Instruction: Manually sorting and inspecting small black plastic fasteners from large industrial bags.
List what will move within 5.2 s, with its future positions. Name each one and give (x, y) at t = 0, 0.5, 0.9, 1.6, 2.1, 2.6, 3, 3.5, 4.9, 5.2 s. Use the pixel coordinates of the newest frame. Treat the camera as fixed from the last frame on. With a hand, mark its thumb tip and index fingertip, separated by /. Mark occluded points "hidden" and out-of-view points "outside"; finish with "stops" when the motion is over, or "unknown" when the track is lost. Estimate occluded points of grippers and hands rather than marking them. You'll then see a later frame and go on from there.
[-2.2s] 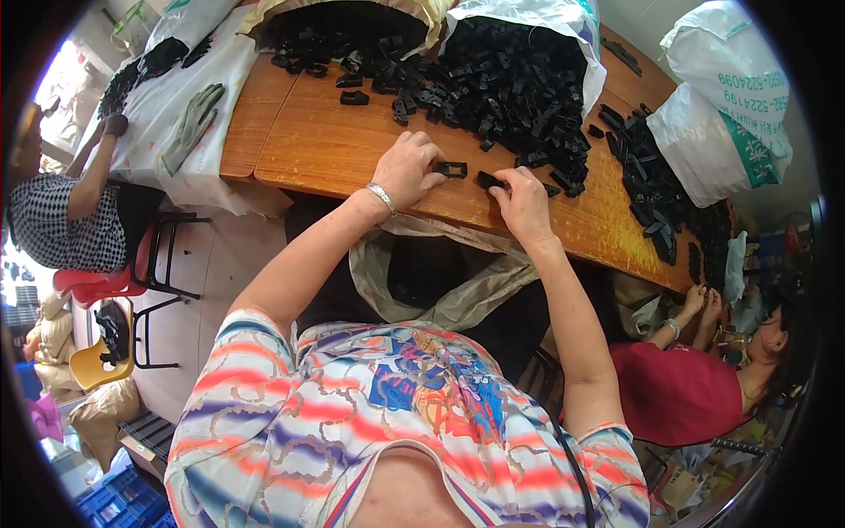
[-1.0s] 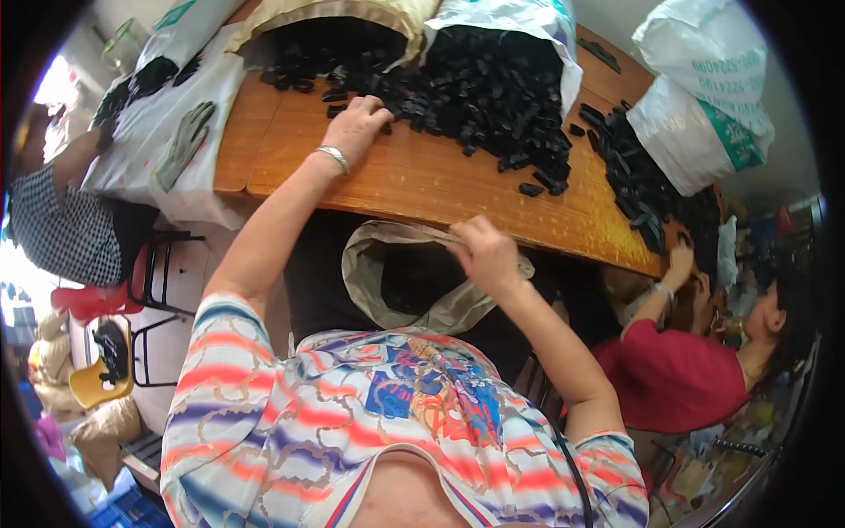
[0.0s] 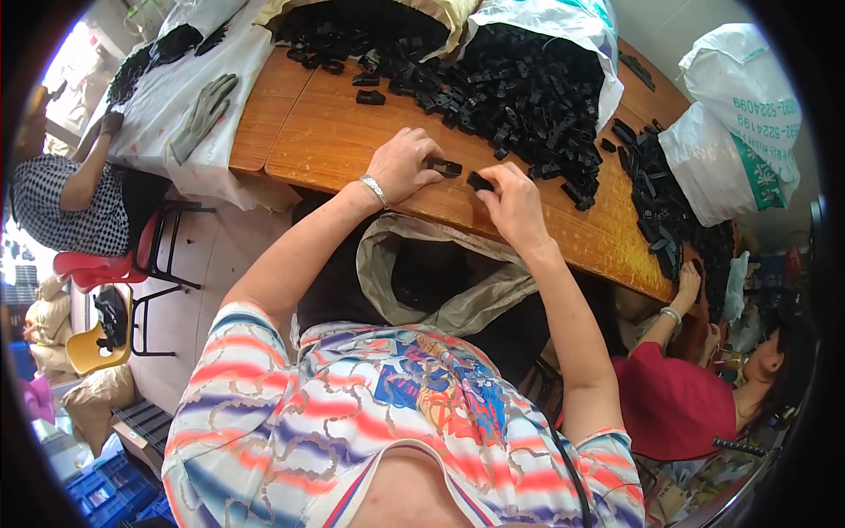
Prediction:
black plastic buckle insert: (481, 182) (447, 168) (439, 165) hidden hidden hidden hidden hidden hidden hidden
black plastic buckle frame: hidden hidden hidden (426, 113) (439, 160) (450, 169) (445, 185) (444, 185) (441, 187) (440, 209)
black plastic buckle insert: hidden hidden hidden hidden (494, 160) (486, 158) (492, 172) (479, 182) (450, 187) (448, 210)
left hand: (436, 175)/(435, 156) (438, 177)/(436, 162) (437, 173)/(437, 159) (423, 123)/(422, 111) (442, 169)/(445, 147) (447, 178)/(455, 153) (435, 177)/(449, 173) (427, 184)/(440, 170) (439, 179)/(429, 173) (438, 188)/(429, 179)
right hand: (482, 190)/(485, 172) (454, 175)/(449, 163) (454, 182)/(448, 160) (494, 166)/(492, 158) (495, 169)/(496, 159) (487, 166)/(485, 148) (481, 169)/(495, 166) (488, 183)/(480, 168) (454, 192)/(457, 184) (454, 218)/(460, 204)

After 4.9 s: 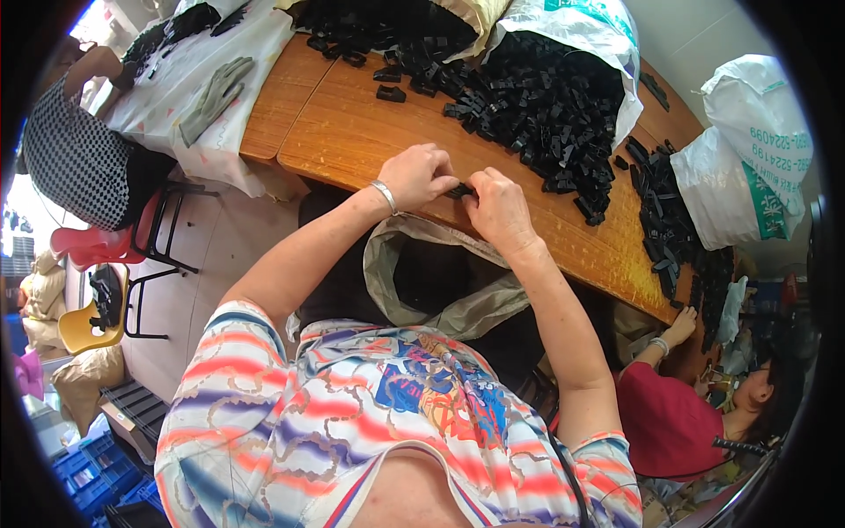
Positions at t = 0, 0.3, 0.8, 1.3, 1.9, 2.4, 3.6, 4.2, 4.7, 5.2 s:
black plastic buckle frame: (456, 190) (453, 211) hidden hidden hidden hidden hidden hidden hidden hidden
black plastic buckle insert: (465, 190) (461, 213) hidden hidden hidden hidden hidden hidden hidden hidden
black plastic buckle frame: hidden hidden (462, 120) (473, 186) (470, 183) (459, 182) hidden hidden hidden hidden
black plastic buckle insert: hidden hidden (567, 196) (539, 189) (496, 183) (464, 185) hidden hidden hidden hidden
black plastic buckle insert: hidden hidden hidden hidden hidden hidden (505, 200) (516, 201) (499, 186) (478, 187)
left hand: (455, 181)/(445, 174) (452, 190)/(444, 180) (470, 126)/(463, 111) (464, 191)/(475, 172) (458, 186)/(460, 170) (456, 184)/(461, 171) (467, 189)/(464, 173) (463, 187)/(462, 168) (470, 185)/(472, 169) (466, 189)/(471, 175)
right hand: (468, 196)/(472, 188) (466, 222)/(474, 208) (561, 198)/(566, 187) (538, 193)/(544, 181) (493, 194)/(499, 176) (468, 200)/(476, 179) (509, 197)/(512, 192) (511, 207)/(521, 199) (496, 192)/(504, 184) (482, 201)/(487, 182)

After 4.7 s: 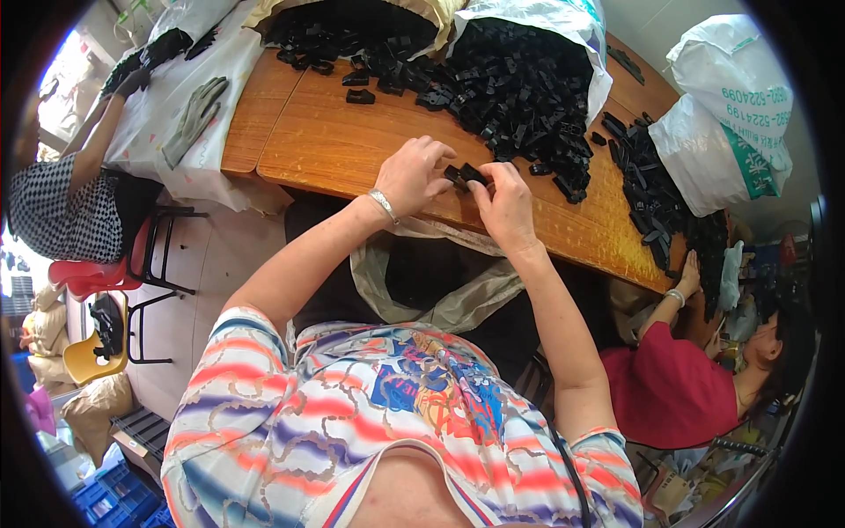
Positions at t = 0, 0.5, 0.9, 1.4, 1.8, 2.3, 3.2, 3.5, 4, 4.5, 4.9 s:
black plastic buckle insert: (475, 176) (455, 179) hidden hidden hidden hidden hidden hidden hidden hidden hidden
black plastic buckle frame: hidden hidden (435, 103) (435, 112) (451, 167) (446, 172) (443, 181) (436, 179) (445, 211) (440, 239) hidden
black plastic buckle insert: hidden hidden hidden (474, 129) (475, 177) (469, 186) (450, 184) (442, 182) (453, 213) (448, 240) hidden
left hand: (446, 178)/(447, 161) (444, 182)/(447, 167) (420, 118)/(428, 101) (430, 122)/(424, 109) (444, 175)/(439, 161) (432, 177)/(435, 162) (441, 179)/(433, 174) (432, 178)/(430, 174) (436, 212)/(434, 198) (437, 245)/(439, 234) (435, 124)/(436, 108)
right hand: (473, 182)/(481, 173) (460, 192)/(463, 173) (436, 233)/(439, 216) (471, 134)/(480, 120) (462, 179)/(480, 160) (477, 190)/(475, 177) (447, 191)/(448, 178) (441, 190)/(441, 175) (456, 222)/(457, 205) (437, 254)/(441, 234) (475, 162)/(485, 150)

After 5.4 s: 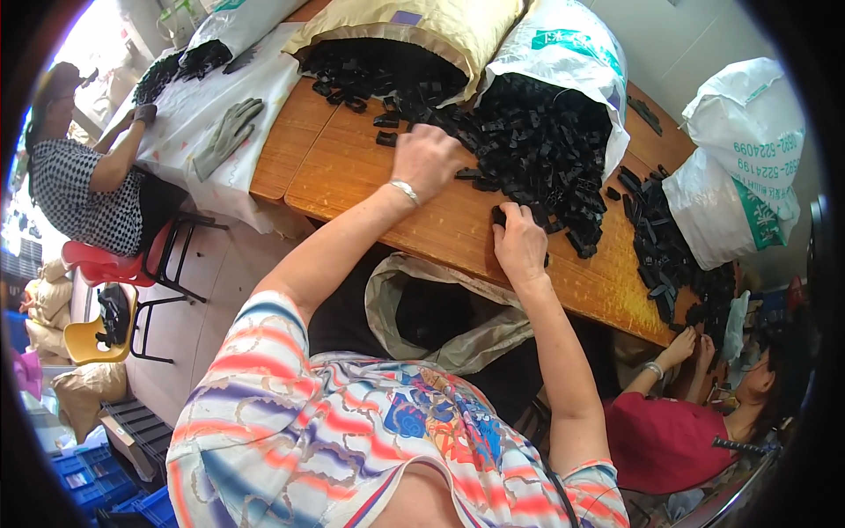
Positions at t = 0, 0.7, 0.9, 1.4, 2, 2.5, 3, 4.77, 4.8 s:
black plastic buckle frame: hidden (439, 206) (439, 209) (447, 216) (439, 225) (445, 208) (452, 223) hidden hidden
black plastic buckle insert: (499, 216) (494, 223) (493, 224) (494, 228) (459, 228) (461, 225) (471, 230) hidden hidden
left hand: (457, 162)/(454, 146) (437, 214)/(454, 191) (435, 215)/(448, 193) (440, 224)/(440, 213) (434, 235)/(442, 211) (434, 218)/(440, 203) (444, 218)/(433, 213) (452, 213)/(467, 207) (453, 214)/(466, 208)
right hand: (496, 225)/(503, 207) (492, 233)/(498, 215) (491, 234)/(497, 218) (492, 235)/(498, 221) (460, 236)/(462, 220) (462, 234)/(464, 218) (469, 240)/(474, 223) (505, 268)/(510, 256) (524, 258)/(530, 246)

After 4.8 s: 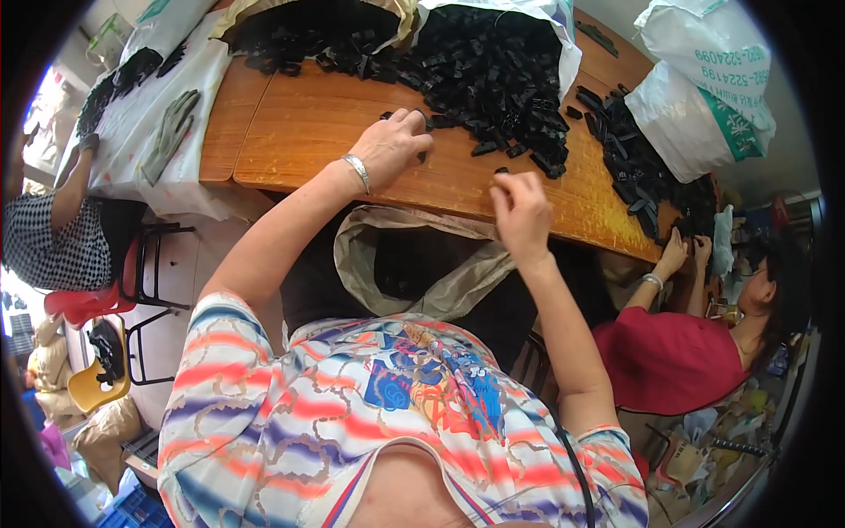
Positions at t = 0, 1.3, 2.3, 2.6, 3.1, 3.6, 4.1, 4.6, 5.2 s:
black plastic buckle frame: (422, 156) (443, 174) (434, 173) hidden hidden hidden hidden hidden hidden
black plastic buckle insert: (502, 173) (480, 181) (439, 176) hidden hidden hidden hidden hidden hidden
black plastic buckle frame: (387, 116) (387, 116) (387, 116) (396, 127) (422, 150) (421, 158) (416, 157) (413, 161) hidden
black plastic buckle insert: hidden (486, 149) (486, 149) (486, 149) (483, 154) (476, 169) (439, 153) (427, 165) hidden
left hand: (413, 157)/(425, 148) (432, 168)/(452, 159) (428, 180)/(437, 164) (395, 127)/(405, 111) (421, 159)/(422, 140) (413, 167)/(414, 146) (413, 167)/(415, 149) (415, 168)/(418, 153) (380, 87)/(368, 47)
right hand: (494, 190)/(499, 177) (478, 190)/(487, 177) (451, 183)/(448, 169) (435, 231)/(437, 215) (483, 156)/(484, 149) (493, 160)/(494, 149) (447, 163)/(446, 147) (441, 177)/(440, 164) (434, 176)/(434, 160)

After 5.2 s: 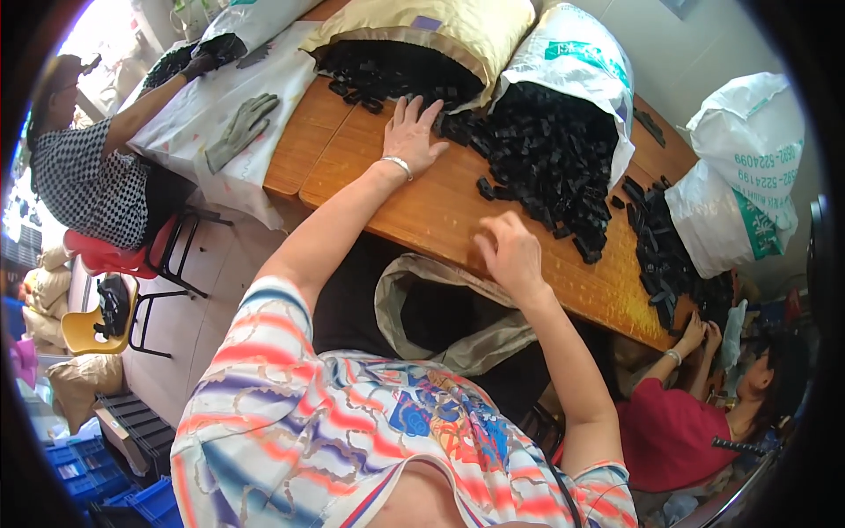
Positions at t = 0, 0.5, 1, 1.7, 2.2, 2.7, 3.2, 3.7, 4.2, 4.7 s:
small black plastic fastener: (485, 187) (482, 196) (495, 228) (494, 233) (497, 223) (473, 224) (463, 285) hidden hidden hidden
black plastic buckle frame: hidden hidden (451, 176) (464, 202) (472, 221) (466, 220) (460, 280) hidden hidden hidden
bunch of black plastic buckle frames: (420, 108) (439, 123) (430, 153) stops
black plastic buckle frame: hidden hidden hidden hidden hidden hidden hidden (452, 193) (475, 221) (469, 216)
black plastic buckle insert: hidden hidden hidden hidden hidden hidden hidden (507, 193) (503, 212) (484, 219)
left hand: (443, 143)/(439, 102) (454, 139)/(452, 112) (445, 186)/(454, 162) (474, 221)/(486, 214) (459, 228)/(471, 213) (460, 226)/(461, 211) (435, 185)/(447, 179) (444, 187)/(447, 187) (465, 228)/(467, 211) (466, 227)/(464, 210)
right hand: (479, 239)/(483, 224) (485, 204)/(484, 190) (488, 241)/(505, 225) (492, 242)/(504, 237) (493, 233)/(501, 219) (481, 234)/(477, 217) (464, 291)/(462, 274) (500, 197)/(506, 190) (501, 220)/(507, 210) (483, 224)/(485, 210)

